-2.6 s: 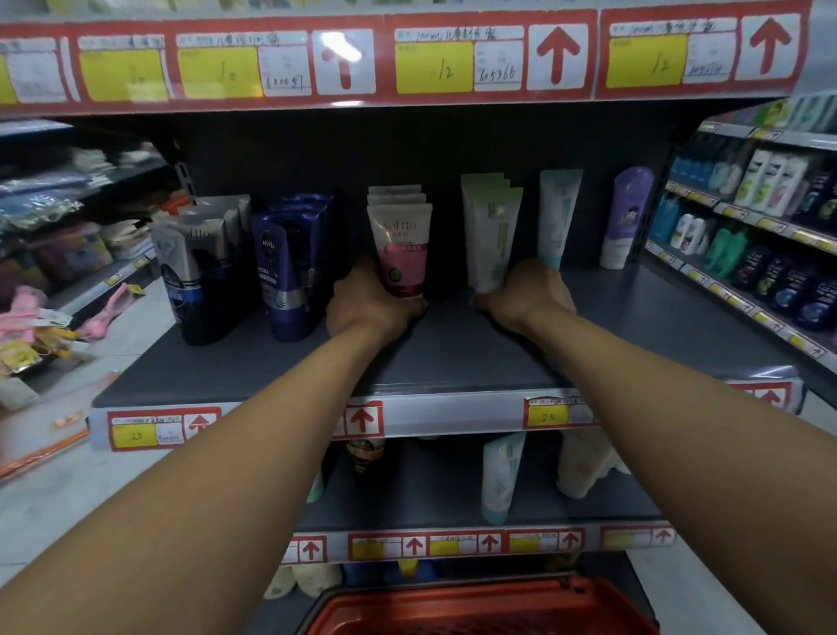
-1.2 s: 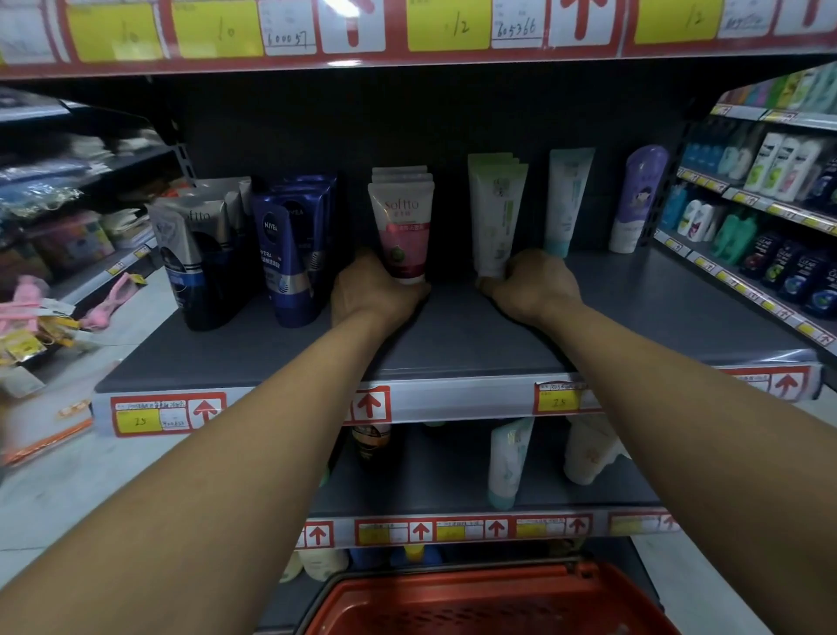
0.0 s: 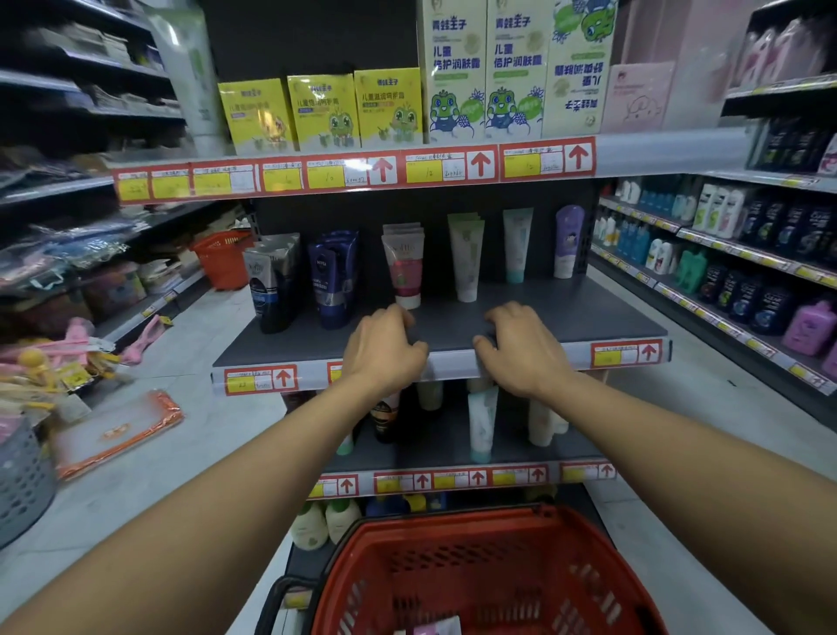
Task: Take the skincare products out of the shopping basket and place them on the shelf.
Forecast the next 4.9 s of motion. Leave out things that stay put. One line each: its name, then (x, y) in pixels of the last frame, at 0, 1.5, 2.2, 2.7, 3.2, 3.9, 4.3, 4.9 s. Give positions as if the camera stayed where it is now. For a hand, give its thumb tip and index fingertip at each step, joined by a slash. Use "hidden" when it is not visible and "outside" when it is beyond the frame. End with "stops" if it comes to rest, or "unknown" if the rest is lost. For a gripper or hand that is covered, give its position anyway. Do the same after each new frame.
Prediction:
pink Sofito tube: hidden (440, 618) (440, 618) outside (443, 619) (440, 534) (439, 455) (434, 334)
white and green tube: hidden outside outside outside (505, 633) (490, 525) (496, 440) (491, 327)
left hand: (420, 341)/(409, 320) outside/(420, 605) outside/(419, 630) outside outside (460, 575)/(426, 540) (459, 492)/(426, 463) (458, 368)/(419, 333)

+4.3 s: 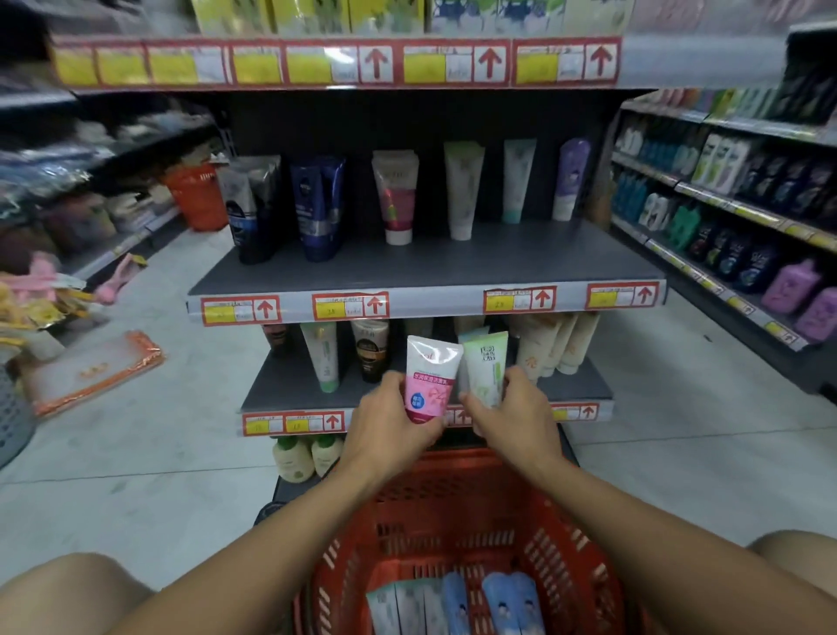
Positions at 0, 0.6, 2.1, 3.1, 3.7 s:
pink Sofito tube: (429, 380) (429, 255) (401, 200) stops
white and green tube: (485, 371) (489, 252) (477, 199) (469, 192) (469, 193)
left hand: (447, 417)/(415, 390) (452, 294)/(412, 257) (424, 246)/(394, 230) (416, 237)/(394, 229) (416, 236)/(394, 228)
right hand: (460, 392)/(493, 385) (458, 273)/(494, 264) (454, 245)/(486, 241) (457, 239)/(478, 241) (459, 239)/(479, 242)

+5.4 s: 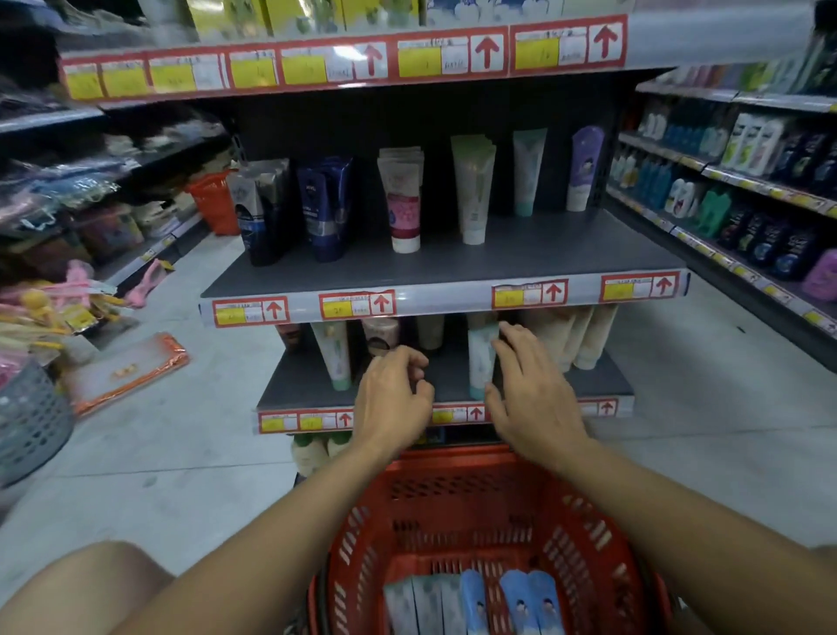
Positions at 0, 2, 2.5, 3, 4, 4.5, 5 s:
white and teal tube: (400, 608) (410, 621) (432, 576) (471, 498) (628, 230) (595, 200) (583, 196)
blue cartoon tube: (545, 602) hidden (514, 560) (533, 481) (693, 224) (669, 199) (650, 197)
left hand: (420, 381)/(426, 363) outside (456, 614)/(412, 590) (490, 544)/(453, 515) (609, 287)/(570, 252) (584, 244)/(547, 215) (579, 245)/(541, 224)

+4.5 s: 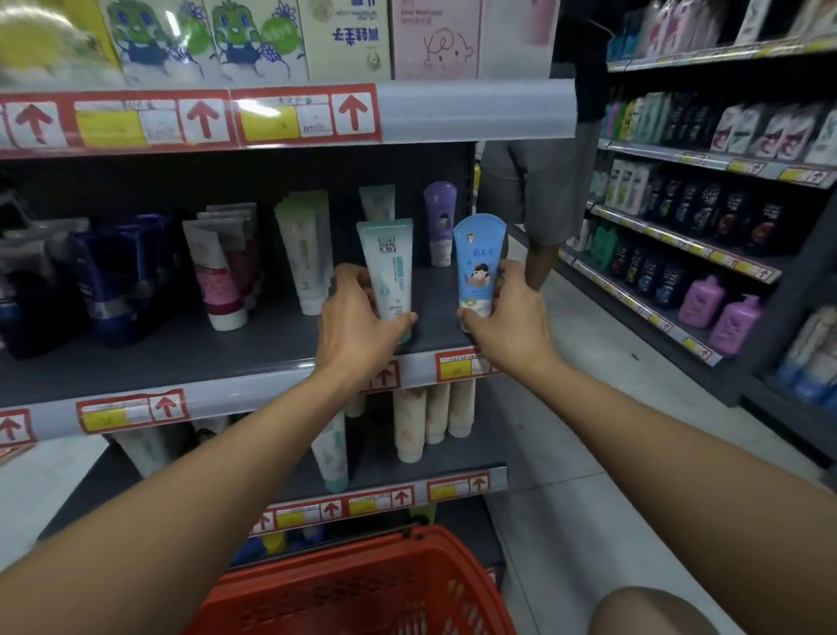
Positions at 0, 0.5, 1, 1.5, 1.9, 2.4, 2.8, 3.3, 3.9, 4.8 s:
white and teal tube: (390, 275) (394, 265) (387, 242) (387, 230) (386, 232) (385, 232) (385, 237) (387, 245) stops
blue cartoon tube: (479, 268) (473, 262) (455, 236) (448, 224) (447, 226) (447, 226) (446, 230) (446, 238) stops
left hand: (413, 312)/(369, 280) (415, 309)/(375, 286) (407, 280)/(370, 267) (408, 266)/(374, 261) (405, 269)/(370, 259) (402, 271)/(368, 259) (402, 281)/(362, 261) (400, 305)/(381, 288) (337, 349)/(327, 334) (283, 565)/(280, 542)
right hand: (460, 311)/(492, 270) (451, 317)/(476, 305) (440, 284)/(467, 268) (435, 269)/(460, 260) (434, 267)/(457, 261) (436, 270)/(460, 265) (440, 273)/(465, 267) (438, 295)/(459, 284) (394, 319)/(420, 310) (380, 556)/(357, 525)

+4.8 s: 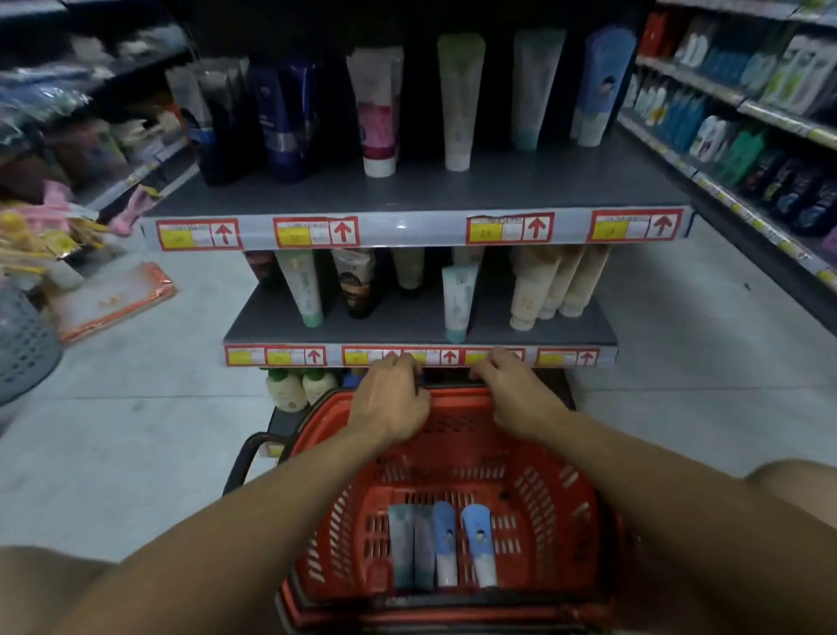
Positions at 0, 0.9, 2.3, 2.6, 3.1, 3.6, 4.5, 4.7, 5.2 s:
white and teal tube: (400, 545) (402, 525) (409, 495) (421, 468) (472, 404) (592, 232) (594, 96) (584, 103) (569, 93)
blue cartoon tube: (479, 542) (476, 534) (475, 482) (490, 456) (544, 387) (685, 207) (662, 112) (655, 116) (636, 102)
left hand: (421, 387)/(415, 373) (408, 521)/(403, 527) (429, 530)/(402, 512) (437, 505)/(409, 482) (484, 432)/(448, 403) (569, 291)/(528, 254) (583, 169)/(539, 141) (575, 182)/(532, 161) (566, 170)/(521, 159)
right hand: (496, 400)/(476, 374) (488, 554)/(490, 542) (478, 526)/(491, 508) (485, 498)/(509, 474) (526, 431)/(549, 403) (612, 270)/(650, 242) (605, 186)/(647, 153) (607, 182)/(633, 180) (594, 173)/(619, 166)

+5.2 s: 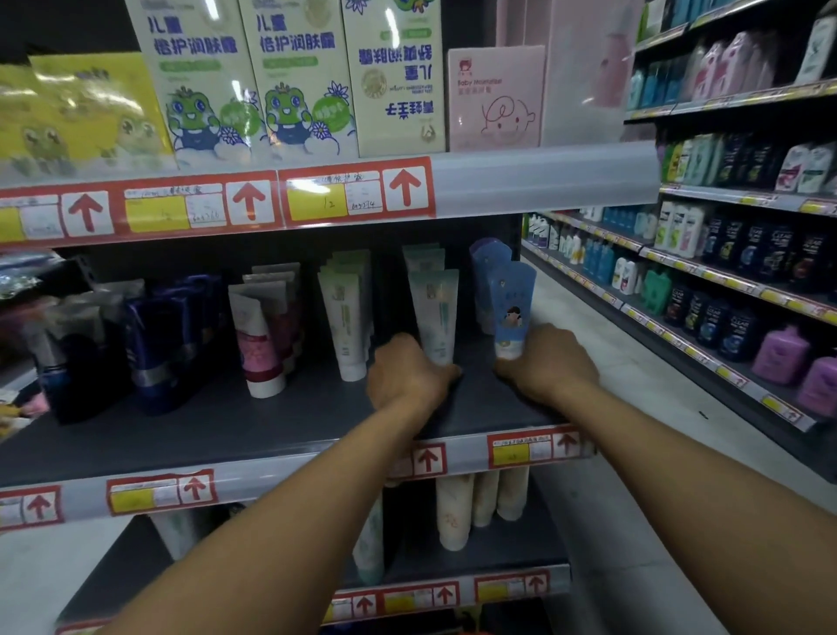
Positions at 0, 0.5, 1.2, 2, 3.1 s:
white and teal tube: (435, 316) (431, 301) stops
blue cartoon tube: (511, 310) (499, 295) stops
left hand: (462, 367)/(417, 355) (454, 349)/(411, 337) (453, 345)/(417, 331) (450, 339)/(411, 327) (442, 385)/(423, 360)
right hand: (493, 366)/(519, 353) (486, 341)/(512, 334) (483, 335)/(504, 338) (486, 337)/(507, 334) (474, 376)/(500, 358)

